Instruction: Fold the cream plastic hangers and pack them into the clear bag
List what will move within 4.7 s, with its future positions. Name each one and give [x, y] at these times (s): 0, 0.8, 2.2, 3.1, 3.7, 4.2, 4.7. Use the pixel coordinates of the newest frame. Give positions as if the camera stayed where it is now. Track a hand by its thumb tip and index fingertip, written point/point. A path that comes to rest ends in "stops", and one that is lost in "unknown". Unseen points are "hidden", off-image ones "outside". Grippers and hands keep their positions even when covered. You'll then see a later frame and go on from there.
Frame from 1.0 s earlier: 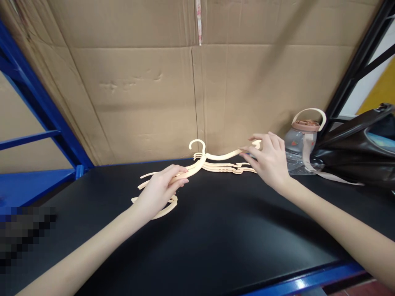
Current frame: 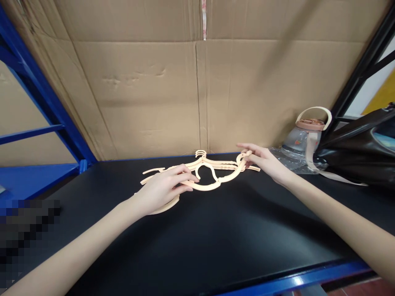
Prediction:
cream plastic folding hanger: [217, 182] [215, 190] [167, 189] [161, 198] stops
left hand: [193, 187]/[198, 184] [203, 181]/[205, 176] [169, 203]/[180, 180] [152, 208]/[174, 187] [148, 210]/[172, 188] stops
right hand: [243, 158]/[235, 147] [225, 181]/[217, 159] [224, 181]/[214, 176] [227, 178]/[221, 179] [233, 168]/[226, 170] [235, 165]/[230, 166] [236, 164]/[231, 166]

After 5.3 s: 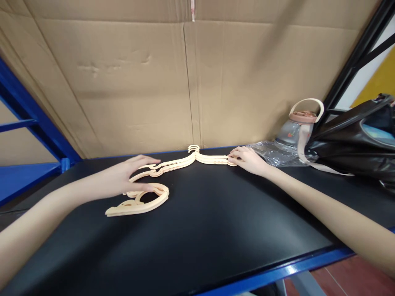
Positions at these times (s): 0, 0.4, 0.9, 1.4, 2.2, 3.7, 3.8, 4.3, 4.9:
cream plastic folding hanger: [196, 153] [196, 153] [194, 154] [184, 166] [183, 159] [214, 200] [218, 201] [196, 176] [196, 192]
left hand: [155, 187]/[160, 164] [150, 166]/[148, 167] [140, 151]/[142, 153] [161, 164]/[154, 141] [144, 149]/[137, 148] [209, 203]/[207, 201] [216, 207]/[212, 204] [197, 184]/[194, 180] [198, 207]/[204, 174]
right hand: [229, 159]/[228, 160] [231, 156]/[232, 160] [240, 141]/[242, 149] [233, 146]/[231, 149] [220, 178]/[209, 163] [222, 171]/[217, 171] [222, 172]/[215, 165] [211, 197]/[201, 163] [210, 203]/[199, 181]

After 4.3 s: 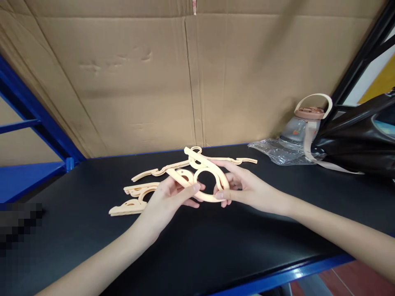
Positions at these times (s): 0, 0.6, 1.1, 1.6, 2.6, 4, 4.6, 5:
cream plastic folding hanger: [200, 175] [200, 192] [213, 208] [216, 209] [149, 180] hidden [142, 195] [142, 195]
left hand: [200, 183]/[197, 179] [202, 207]/[208, 173] [212, 231]/[217, 188] [216, 229]/[222, 190] [154, 187]/[155, 171] unknown
right hand: [216, 197]/[205, 162] [214, 203]/[203, 180] [207, 200]/[207, 202] [207, 210]/[206, 211] [224, 167]/[222, 164] [225, 169]/[222, 172] [232, 160]/[229, 161] [242, 157]/[241, 155]

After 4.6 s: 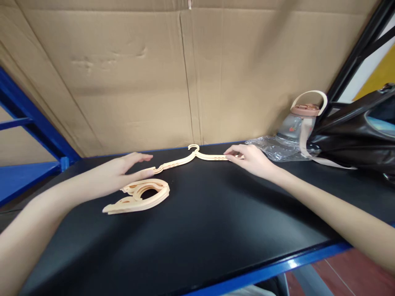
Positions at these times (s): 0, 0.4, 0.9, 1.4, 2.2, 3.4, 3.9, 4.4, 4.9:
cream plastic folding hanger: [196, 152] [196, 152] [195, 152] [192, 132] [201, 111] [218, 116] [223, 108] [213, 129] [198, 145]
left hand: [149, 175]/[150, 161] [146, 168]/[146, 166] [144, 172]/[141, 174] [132, 154]/[130, 156] [132, 144]/[133, 142] [149, 151]/[148, 149] [153, 153]/[152, 151] [152, 149]/[153, 141] [192, 185]/[191, 161]
right hand: [228, 157]/[226, 158] [239, 154]/[238, 152] [242, 157]/[241, 159] [244, 139]/[245, 142] [263, 112]/[257, 127] [248, 128]/[243, 124] [253, 121]/[245, 123] [242, 133]/[233, 134] [233, 148]/[223, 148]

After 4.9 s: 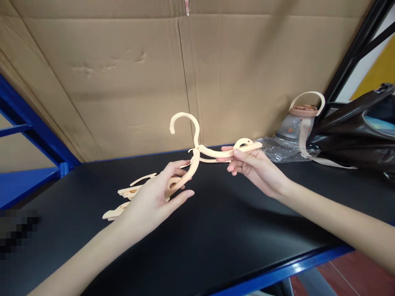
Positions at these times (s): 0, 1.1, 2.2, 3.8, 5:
cream plastic folding hanger: [198, 150] [203, 193] [199, 177] hidden [143, 196]
left hand: [193, 189]/[191, 165] [194, 187]/[188, 185] [191, 197]/[192, 164] unknown
right hand: [233, 151]/[223, 151] [216, 178]/[214, 184] [211, 194]/[201, 170] [218, 177]/[210, 169] [221, 171]/[215, 168]

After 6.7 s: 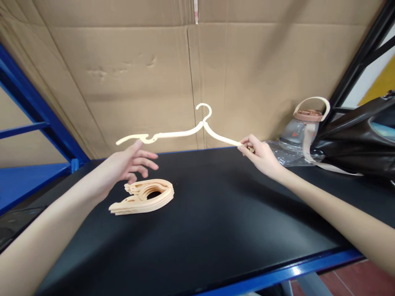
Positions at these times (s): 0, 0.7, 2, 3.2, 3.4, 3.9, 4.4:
cream plastic folding hanger: [204, 123] [190, 137] [209, 154] [200, 146] [199, 144] [209, 157] [211, 193]
left hand: [148, 143]/[154, 157] [170, 161]/[172, 160] [189, 180]/[199, 168] [182, 173]/[189, 161] [182, 172]/[189, 159] [183, 177]/[181, 171] [200, 192]/[199, 190]
right hand: [239, 147]/[240, 148] [235, 154]/[236, 153] [241, 141]/[238, 144] [237, 146]/[234, 142] [236, 146]/[231, 149] [240, 142]/[236, 147] [221, 174]/[218, 179]

